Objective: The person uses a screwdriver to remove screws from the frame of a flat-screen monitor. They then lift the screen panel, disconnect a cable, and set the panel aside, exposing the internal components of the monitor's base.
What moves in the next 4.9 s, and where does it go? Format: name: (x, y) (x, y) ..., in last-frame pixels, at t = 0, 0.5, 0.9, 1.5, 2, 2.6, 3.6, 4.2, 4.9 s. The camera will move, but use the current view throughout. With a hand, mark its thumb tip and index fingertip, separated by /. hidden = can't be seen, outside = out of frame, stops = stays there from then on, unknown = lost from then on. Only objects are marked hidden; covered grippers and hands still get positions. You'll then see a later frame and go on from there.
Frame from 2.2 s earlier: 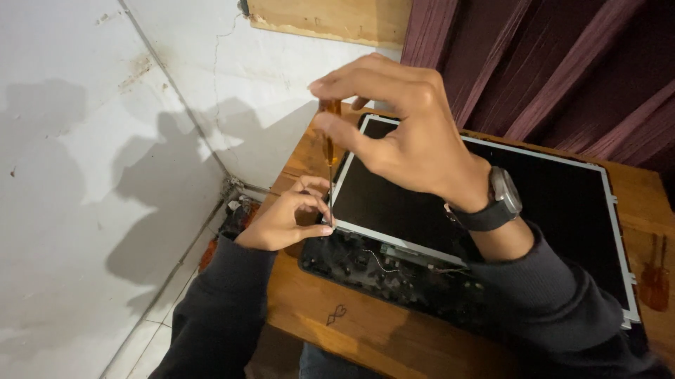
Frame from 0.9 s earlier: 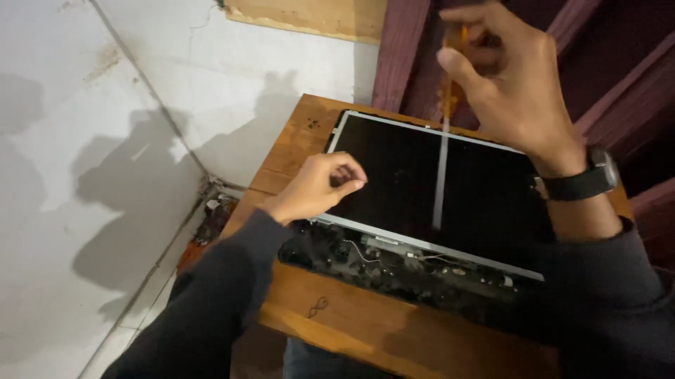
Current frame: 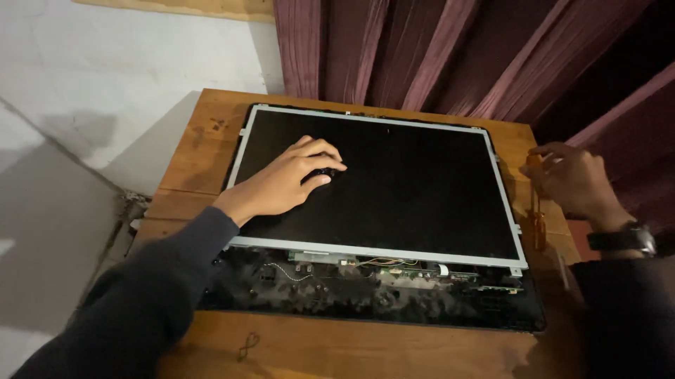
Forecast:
long orange-handled screwdriver: (538, 198) (521, 208) (508, 178) stops
small screw: hidden hidden hidden hidden hidden (318, 179) (318, 160) (282, 133) (286, 112)
small screw: hidden hidden hidden hidden (303, 148) (303, 151) (265, 128) (221, 130) hidden
left hand: (328, 180)/(346, 172) (329, 178)/(341, 165) (320, 177)/(330, 151) (317, 178)/(320, 166) (302, 151)/(300, 140) (301, 155)/(302, 143) (264, 128)/(257, 115) (221, 134)/(211, 116) (231, 133)/(216, 111)
right hand: (524, 169)/(531, 156) (505, 169)/(508, 159) (506, 154)/(517, 138) (333, 176)/(326, 165) (328, 179)/(321, 169) (322, 175)/(320, 180) (324, 167)/(317, 157) (286, 140)/(279, 126) (291, 119)/(286, 106)

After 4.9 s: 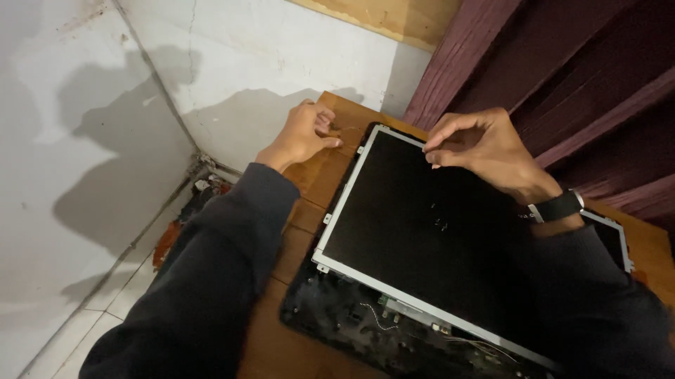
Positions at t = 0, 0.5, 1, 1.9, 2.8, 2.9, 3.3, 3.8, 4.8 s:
small screw: (425, 153) (423, 156) (416, 152) (331, 133) hidden hidden hidden hidden hidden
left hand: (339, 144)/(331, 117) (342, 132)/(336, 119) (341, 121)/(340, 112) (314, 113)/(314, 102) stops
right hand: (427, 161)/(427, 146) (422, 163)/(423, 148) (419, 159)/(418, 145) (327, 132)/(325, 124) (399, 152)/(388, 145) (430, 186)/(412, 176) (436, 232)/(425, 204) (426, 204)/(411, 207) (431, 225)/(428, 227)

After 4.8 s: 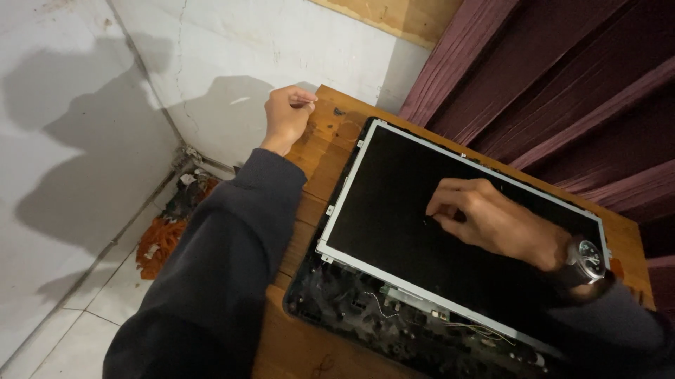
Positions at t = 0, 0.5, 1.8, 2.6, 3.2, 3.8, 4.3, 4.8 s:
small screw: (432, 217) (436, 207) (329, 127) hidden hidden hidden hidden hidden
small screw: (425, 222) (425, 222) (425, 222) (425, 222) (425, 222) (425, 222) (411, 211) (412, 188)
right hand: (436, 218)/(434, 220) (438, 211)/(440, 207) (325, 127)/(322, 121) (430, 214)/(427, 210) (429, 209)/(418, 205) (416, 214)/(411, 209) (417, 211)/(413, 211) (415, 191)/(410, 184)

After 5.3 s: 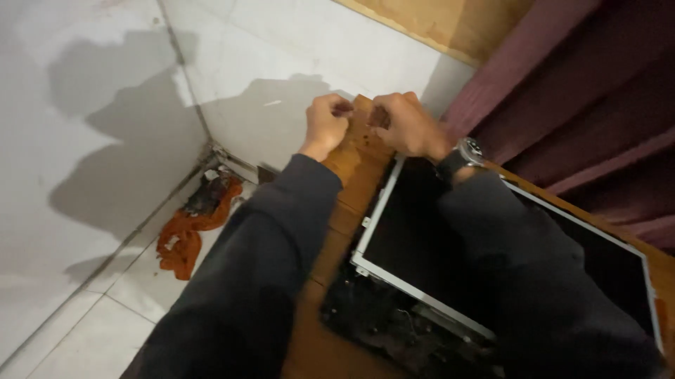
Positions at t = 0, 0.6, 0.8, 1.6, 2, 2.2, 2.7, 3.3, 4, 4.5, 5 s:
metal-framed LCD screen panel: (506, 263) (506, 263) (506, 263) (506, 263) (506, 263) (506, 263) (506, 263) (506, 263) (506, 263) (519, 269) (521, 267)
small screw: (374, 130) (365, 136) (368, 142) hidden hidden hidden hidden hidden hidden hidden hidden
left hand: (352, 115)/(355, 110) (352, 114)/(357, 109) (350, 114)/(356, 109) (357, 138)/(356, 125) (362, 151)/(358, 132) (365, 144)/(358, 129) (356, 140)/(357, 128) (368, 139)/(362, 128) (413, 252)/(391, 187) (395, 299)/(431, 228) (391, 282)/(409, 250)
right hand: (370, 130)/(370, 124) (361, 134)/(359, 131) (364, 132)/(362, 130) (368, 137)/(362, 133) (377, 127)/(368, 128) (366, 129)/(360, 128) (419, 148)/(420, 133) outside (644, 340)/(645, 325) outside/(610, 335) outside/(617, 346)

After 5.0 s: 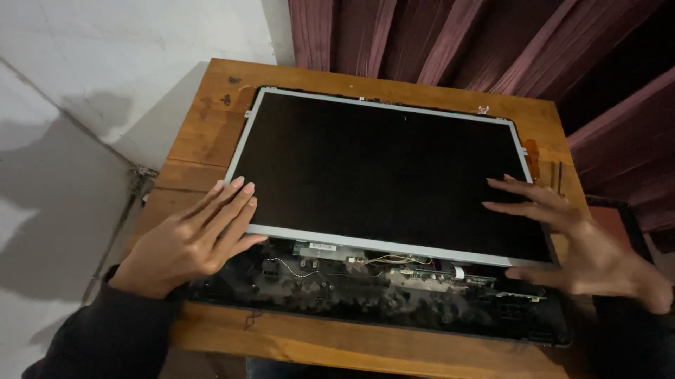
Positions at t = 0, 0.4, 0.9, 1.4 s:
metal-framed LCD screen panel: (387, 171) (400, 151) (411, 127) (413, 131)
left hand: (263, 237)/(254, 199) (244, 183)/(235, 150) (236, 141)/(192, 62) (211, 107)/(222, 82)
right hand: (509, 275)/(487, 205) (563, 211)/(544, 148) (576, 144)/(574, 144) (591, 147)/(560, 128)

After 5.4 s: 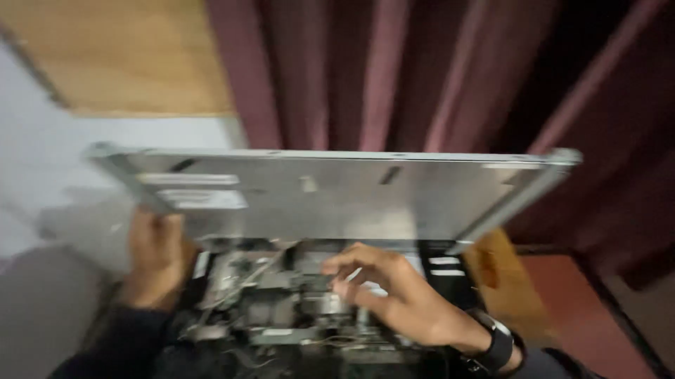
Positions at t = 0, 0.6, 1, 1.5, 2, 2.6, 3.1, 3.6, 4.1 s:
metal-framed LCD screen panel: (332, 198) (355, 194) (343, 180) (336, 227) (336, 237) stops
left hand: (174, 218)/(174, 204) (189, 217)/(200, 198) (178, 200)/(181, 197) (221, 217)/(184, 242) (234, 227)/(199, 253) (239, 235)/(215, 243) (230, 233)/(215, 240) (228, 238)/(217, 230) (227, 237)/(215, 229)
right hand: (337, 287)/(326, 273) (526, 223)/(536, 203) (489, 205)/(493, 205) (443, 219)/(446, 218) (436, 228)/(456, 243) (429, 235)/(438, 211) (300, 272)/(249, 227) (294, 282)/(251, 253) (287, 283)/(285, 275)

